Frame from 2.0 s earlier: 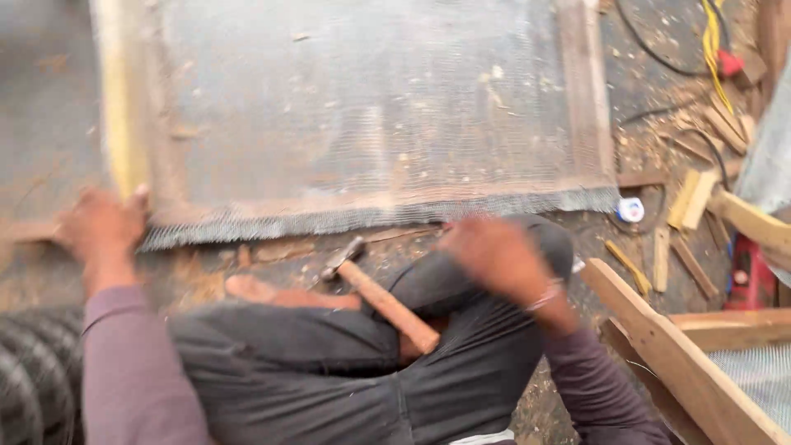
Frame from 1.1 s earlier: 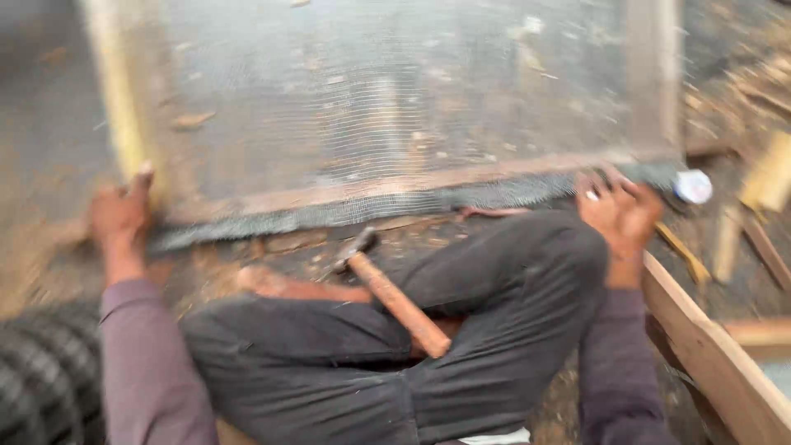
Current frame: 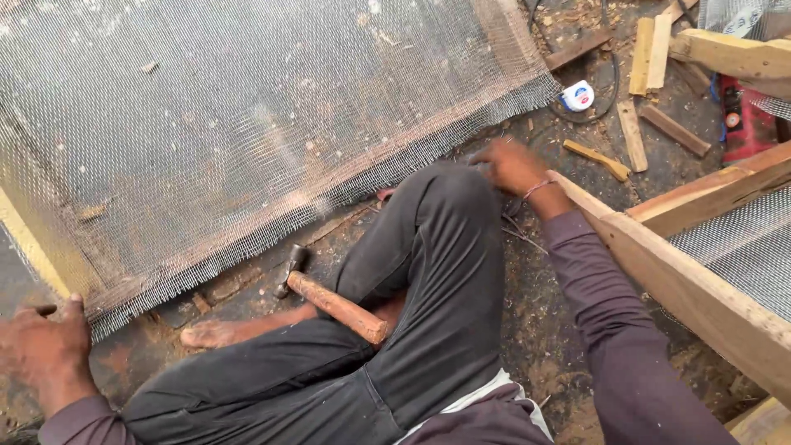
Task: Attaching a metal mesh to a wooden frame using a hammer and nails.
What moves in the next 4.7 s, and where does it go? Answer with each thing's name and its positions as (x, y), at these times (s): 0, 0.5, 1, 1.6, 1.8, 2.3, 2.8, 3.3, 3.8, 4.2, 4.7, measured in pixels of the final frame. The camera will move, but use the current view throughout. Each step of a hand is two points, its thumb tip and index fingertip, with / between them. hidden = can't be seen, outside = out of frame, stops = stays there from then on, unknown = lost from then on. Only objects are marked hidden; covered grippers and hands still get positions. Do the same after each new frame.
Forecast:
small metal nail: hidden hidden hidden hidden (497, 162) (345, 153) (290, 179) (292, 183) stops
left hand: (72, 303)/(43, 316) (65, 308)/(40, 315) (66, 314)/(44, 320) (76, 298)/(54, 306) (74, 303)/(56, 315) (106, 295)/(92, 308) (126, 286)/(105, 291) (275, 248)/(271, 229) (298, 222)/(293, 224) (298, 219)/(296, 217) (295, 228)/(289, 216)
right hand: (480, 170)/(478, 164) (466, 183)/(470, 173) (469, 192)/(466, 171) (489, 156)/(488, 152) (511, 146)/(511, 149) (338, 143)/(345, 138) (285, 178)/(289, 171) (288, 178)/(292, 172) (292, 180)/(296, 175) (296, 180)/(303, 176) (297, 183)/(294, 182)

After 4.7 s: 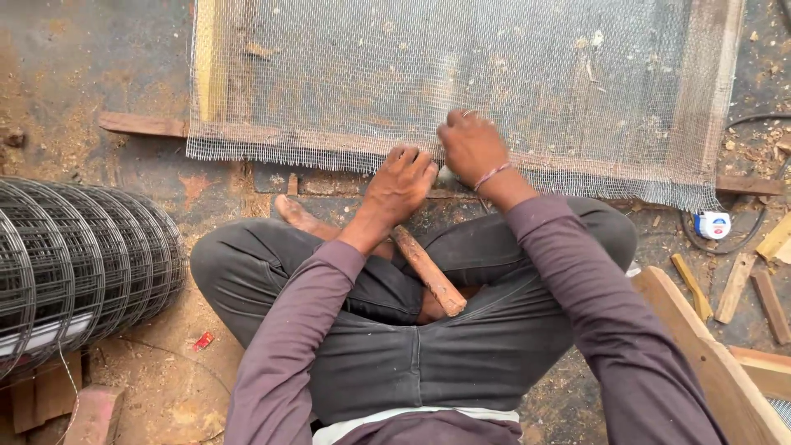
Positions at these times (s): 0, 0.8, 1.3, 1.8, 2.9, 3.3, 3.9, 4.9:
ball-peen hammer with wooden handle: (421, 261) (421, 261) (421, 261) (421, 261) (406, 256) (436, 256) (507, 277) (580, 238)
small metal nail: (445, 143) (444, 141) (443, 143) hidden hidden hidden hidden (432, 132)
left hand: (427, 178)/(429, 166) (440, 147)/(438, 144) (435, 142)/(438, 141) (434, 143)/(429, 108) (437, 142)/(446, 140) (442, 146)/(452, 143) (440, 143)/(449, 139) (435, 136)/(441, 131)
right hand: (449, 142)/(446, 140) (452, 150)/(445, 142) (452, 157)/(448, 147) (449, 164)/(442, 143) (401, 280)/(408, 243) (427, 267)/(414, 218) (504, 306)/(500, 249) (569, 261)/(620, 202)

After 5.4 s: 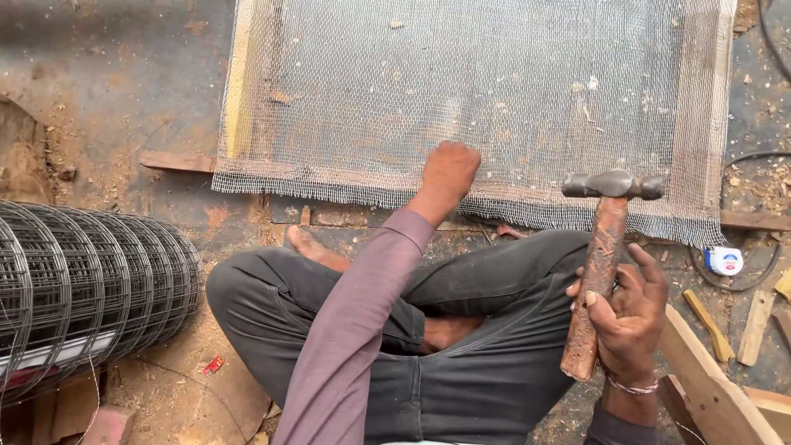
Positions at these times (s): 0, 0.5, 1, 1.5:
left hand: (463, 164)/(465, 165) (451, 157)/(451, 158) (450, 174)/(452, 166) (445, 171)/(451, 169)
right hand: (589, 293)/(636, 242) (589, 293)/(626, 246) (588, 292)/(623, 246) (586, 290)/(619, 245)

